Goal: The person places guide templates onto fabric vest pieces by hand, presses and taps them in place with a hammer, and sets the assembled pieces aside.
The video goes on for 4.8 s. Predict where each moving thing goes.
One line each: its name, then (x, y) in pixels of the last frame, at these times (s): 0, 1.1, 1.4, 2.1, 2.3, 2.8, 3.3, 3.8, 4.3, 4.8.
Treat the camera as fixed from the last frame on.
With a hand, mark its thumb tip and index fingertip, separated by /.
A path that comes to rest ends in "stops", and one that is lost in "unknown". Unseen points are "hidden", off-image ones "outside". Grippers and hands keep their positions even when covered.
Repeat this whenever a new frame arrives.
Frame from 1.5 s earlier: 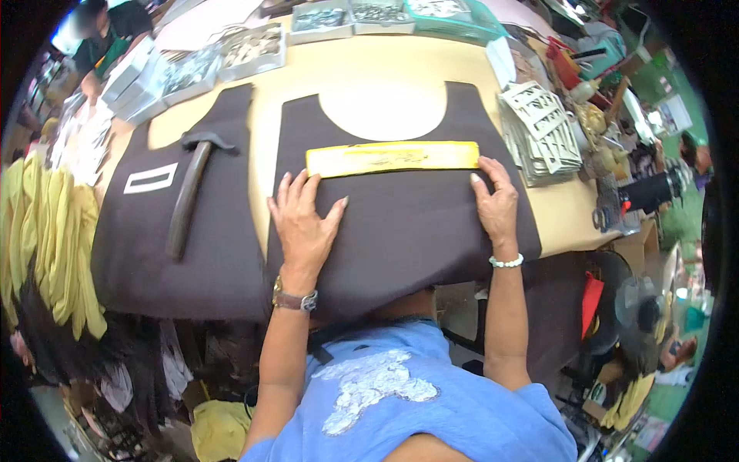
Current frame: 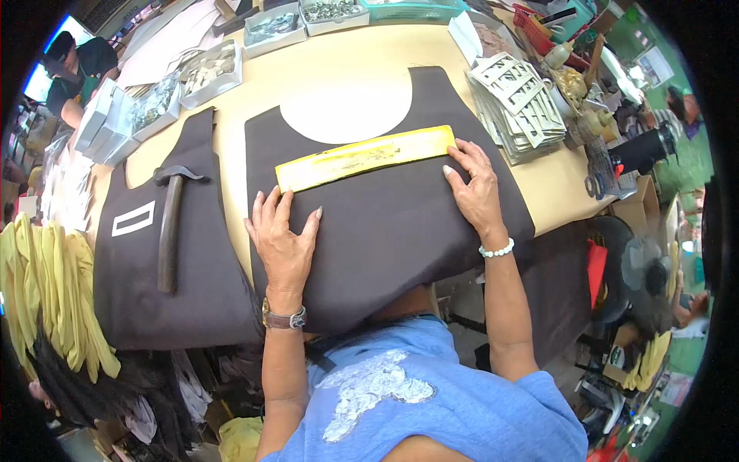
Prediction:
white slotted rectangular template: hidden hidden hidden (523, 79) (522, 79) (537, 40) (378, 185) (371, 186) stops
left hand: (314, 214)/(288, 190) (311, 211)/(288, 189) (318, 191)/(316, 172) (324, 191)/(322, 169) (323, 192)/(322, 168) (318, 175)/(321, 171) (302, 175)/(312, 163) (319, 198)/(312, 164) stops
right hand: (447, 170)/(450, 149) (443, 167)/(449, 150) (436, 155)/(446, 147) (497, 93)/(520, 94) (507, 91)/(517, 90) (557, 82)/(564, 63) (422, 169)/(426, 145) (417, 161)/(424, 140) (426, 164)/(436, 142) (428, 170)/(442, 148)

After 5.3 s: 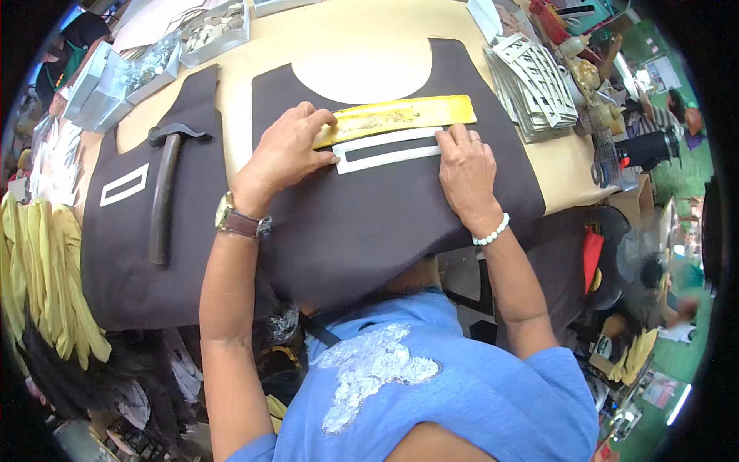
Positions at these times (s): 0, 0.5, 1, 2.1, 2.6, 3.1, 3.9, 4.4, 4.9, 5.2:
yellow guide strip: (385, 117) (385, 117) (385, 117) (385, 117) (359, 70) (356, 38) stops
white slotted rectangular template: (389, 149) (401, 149) (392, 152) (393, 151) (393, 151) (393, 151) (140, 192) (40, 237) (91, 211) (79, 233)
dark fabric vest piece: (388, 194) (388, 194) (388, 194) (388, 194) (388, 194) (399, 189) (119, 330) (133, 256) (176, 240) (176, 239)
left hand: (331, 159)/(330, 126) (325, 180)/(340, 159) (322, 177)/(341, 160) (320, 189)/(340, 168) (319, 191)/(279, 160) (313, 203)/(295, 180) unknown
right hand: (446, 147)/(442, 139) (358, 166)/(340, 141) (444, 147)/(438, 122) (471, 164)/(464, 138) (372, 80)/(360, 59) (496, 149)/(511, 148) unknown

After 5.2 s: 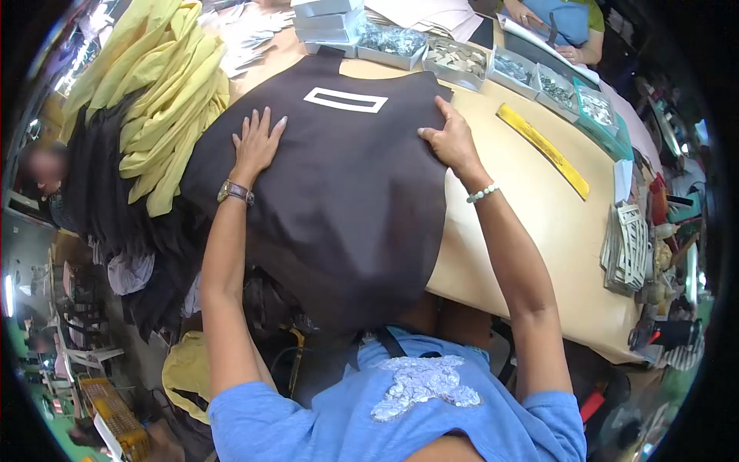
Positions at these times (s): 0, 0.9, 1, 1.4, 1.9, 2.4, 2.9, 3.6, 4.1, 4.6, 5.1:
dark fabric vest piece: (341, 185) (329, 176) (329, 177) (333, 169) stops
hammer: hidden hidden hidden hidden hidden (463, 127) (374, 153) (398, 141) (396, 147) (410, 147) (410, 147)
left hand: (283, 123)/(265, 109) (273, 115)/(256, 103) (312, 106)/(292, 88) unknown
right hand: (422, 128)/(438, 96) (429, 117)/(456, 87) (430, 106)/(455, 76) (459, 126)/(462, 118) (381, 163)/(369, 143) (459, 131)/(452, 121) (364, 160)/(363, 153) (390, 147)/(389, 143) (394, 159)/(383, 139) (520, 304)/(540, 280) (572, 353)/(577, 349)

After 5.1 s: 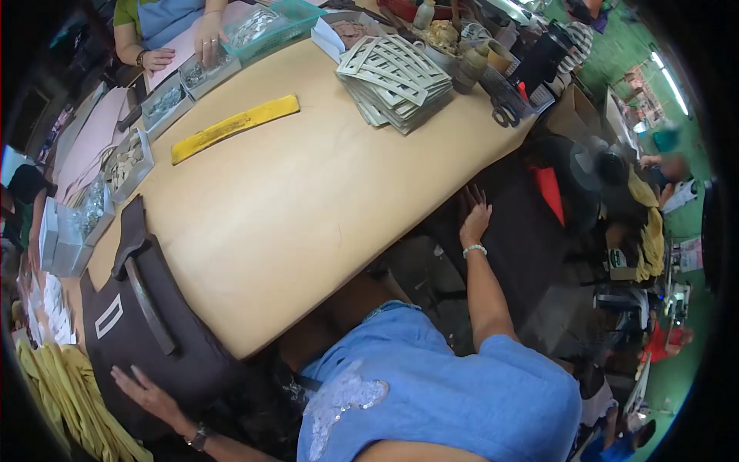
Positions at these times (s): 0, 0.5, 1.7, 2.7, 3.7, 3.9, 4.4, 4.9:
dark fabric vest piece: (517, 237) (523, 237) (512, 234) (509, 229) (512, 238) (498, 238) (518, 227) (518, 219)
left hand: (134, 371)/(114, 366) (160, 327)/(141, 315) (161, 328)/(145, 316) (162, 329)/(148, 316) (171, 317)/(152, 301) (177, 312)/(159, 295) (399, 276)/(384, 233) (428, 281)/(409, 219)
right hand: (464, 197)/(466, 188) (488, 185)/(489, 187) (428, 213)/(429, 196) (429, 207)/(427, 203) (468, 199)/(470, 196) (484, 190)/(482, 197) (562, 145)/(554, 150) (584, 110)/(570, 101)

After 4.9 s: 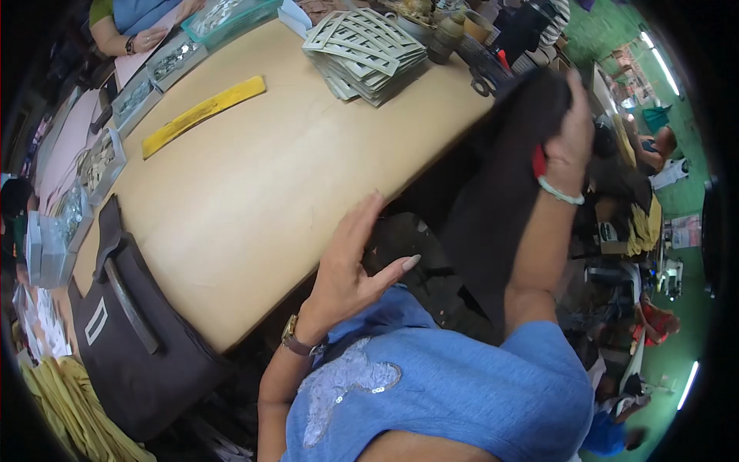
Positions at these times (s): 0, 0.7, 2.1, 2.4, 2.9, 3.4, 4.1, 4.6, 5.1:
yellow guide strip: (202, 112) (202, 112) (202, 112) (202, 112) (202, 112) (202, 112) (202, 112) (189, 121) (128, 122)
dark fabric vest piece: (502, 191) (275, 202) (278, 197) (265, 209) stops
left hand: (404, 259)/(378, 193) (203, 281)/(182, 272) (306, 260)/(267, 226) (304, 257)/(261, 223) (156, 332)/(127, 331) (261, 236)/(222, 215) (263, 241)/(225, 219) (268, 234)/(229, 211) (274, 239)/(230, 219)
right hand: (570, 74)/(554, 66) (270, 183)/(279, 131) (290, 84)/(278, 77) (225, 94)/(202, 76) (257, 223)/(245, 179) (293, 183)/(294, 145) (303, 55)/(304, 34) (218, 110)/(218, 92) (128, 109)/(122, 106)

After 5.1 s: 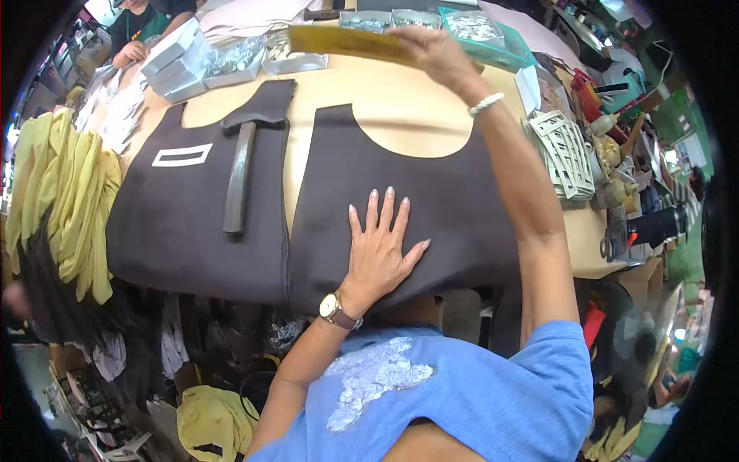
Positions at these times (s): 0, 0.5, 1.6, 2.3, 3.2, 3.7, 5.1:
yellow guide strip: (372, 45) (408, 186) (428, 179) stops
left hand: (423, 243)/(404, 200) (416, 245)/(406, 220) (369, 216)/(360, 187) stops
right hand: (398, 41)/(392, 33) (476, 189)/(489, 166) (490, 212)/(500, 191) (487, 212)/(500, 191) stops

